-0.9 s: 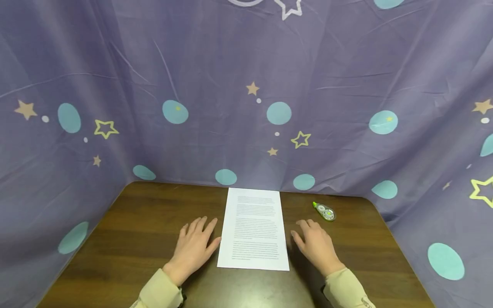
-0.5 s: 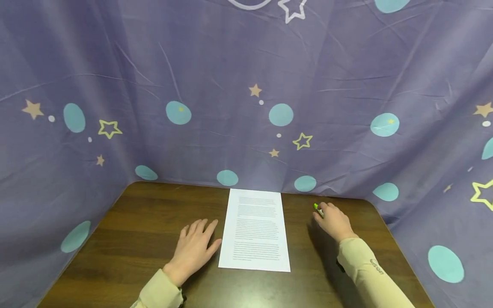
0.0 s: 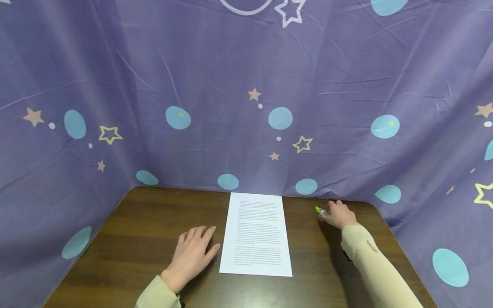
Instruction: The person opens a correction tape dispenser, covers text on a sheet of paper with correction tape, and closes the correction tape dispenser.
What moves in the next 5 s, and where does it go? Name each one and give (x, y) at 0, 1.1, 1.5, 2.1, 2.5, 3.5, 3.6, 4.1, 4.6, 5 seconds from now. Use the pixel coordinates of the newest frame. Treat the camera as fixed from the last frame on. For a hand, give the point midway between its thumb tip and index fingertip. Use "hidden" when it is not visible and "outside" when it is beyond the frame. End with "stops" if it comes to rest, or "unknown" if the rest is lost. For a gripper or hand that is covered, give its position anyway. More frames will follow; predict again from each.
green and clear correction tape dispenser: (324, 213) (324, 213) (322, 214) (310, 216) (300, 219) (279, 224) (278, 223) (271, 229) (269, 231) (267, 233)
left hand: (211, 236) (211, 238) (211, 238) (212, 239) (213, 239) (213, 241) (214, 241) (214, 240) (222, 241) (246, 233)
right hand: (319, 212) (322, 217) (321, 218) (308, 220) (298, 223) (276, 230) (276, 229) (272, 232) (269, 235) (266, 237)

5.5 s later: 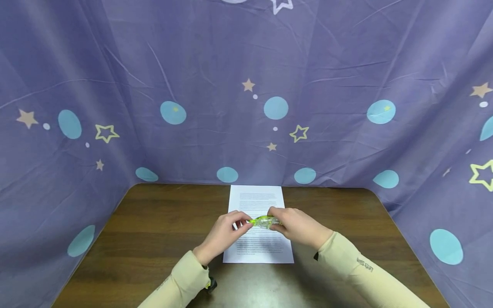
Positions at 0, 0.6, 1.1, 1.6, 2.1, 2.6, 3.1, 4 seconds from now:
green and clear correction tape dispenser: (264, 222) (265, 220) (265, 221) (265, 222) (269, 217) (270, 213) (265, 204) (249, 191)
left hand: (248, 225) (249, 226) (253, 230) (252, 231) (235, 226) (226, 224) (227, 218) (229, 222)
right hand: (265, 226) (265, 223) (263, 224) (262, 224) (266, 220) (266, 215) (260, 206) (243, 192)

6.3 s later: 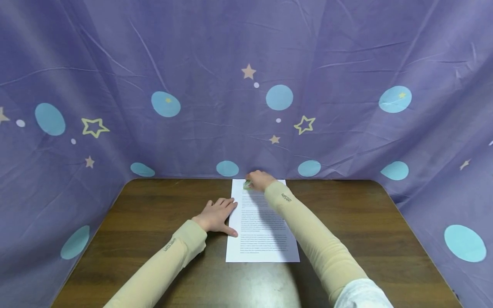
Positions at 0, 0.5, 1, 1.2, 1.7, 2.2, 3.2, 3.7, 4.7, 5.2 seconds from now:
green and clear correction tape dispenser: (247, 185) (249, 184) (252, 185) (253, 185) (257, 185) (261, 185) (268, 184) (273, 185) (279, 185) (281, 185)
right hand: (243, 186) (246, 186) (249, 186) (250, 186) (252, 186) (255, 186) (264, 186) (269, 187) (275, 187) (277, 187)

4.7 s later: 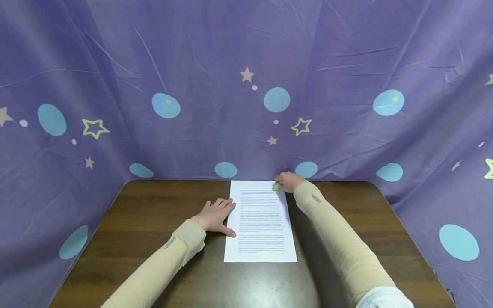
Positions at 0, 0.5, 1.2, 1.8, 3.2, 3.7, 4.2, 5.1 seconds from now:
green and clear correction tape dispenser: (277, 186) (279, 186) (281, 186) (280, 185) (259, 188) (258, 188) (259, 188) (262, 188)
right hand: (273, 188) (275, 188) (277, 188) (275, 187) (254, 191) (253, 191) (254, 190) (258, 190)

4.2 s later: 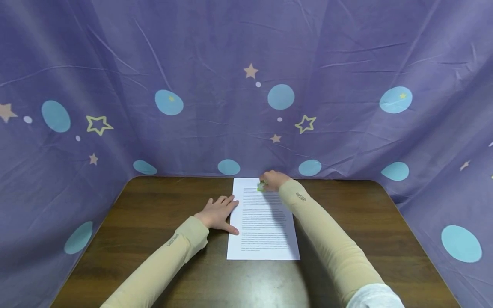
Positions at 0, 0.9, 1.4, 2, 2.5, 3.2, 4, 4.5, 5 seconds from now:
green and clear correction tape dispenser: (262, 186) (265, 186) (269, 186) (275, 186) (279, 187) (284, 187) (286, 187) (286, 187) (277, 185)
right hand: (257, 188) (261, 188) (265, 188) (271, 189) (275, 189) (280, 190) (282, 190) (283, 189) (274, 186)

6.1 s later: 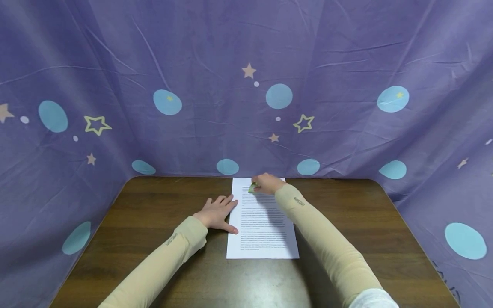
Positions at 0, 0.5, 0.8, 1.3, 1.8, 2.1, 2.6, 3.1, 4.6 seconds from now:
green and clear correction tape dispenser: (253, 187) (247, 188) (246, 188) (245, 188) (247, 188) (248, 189) (253, 188) (257, 188) (270, 189)
right hand: (249, 190) (243, 190) (242, 190) (241, 190) (243, 190) (245, 191) (249, 191) (254, 191) (267, 191)

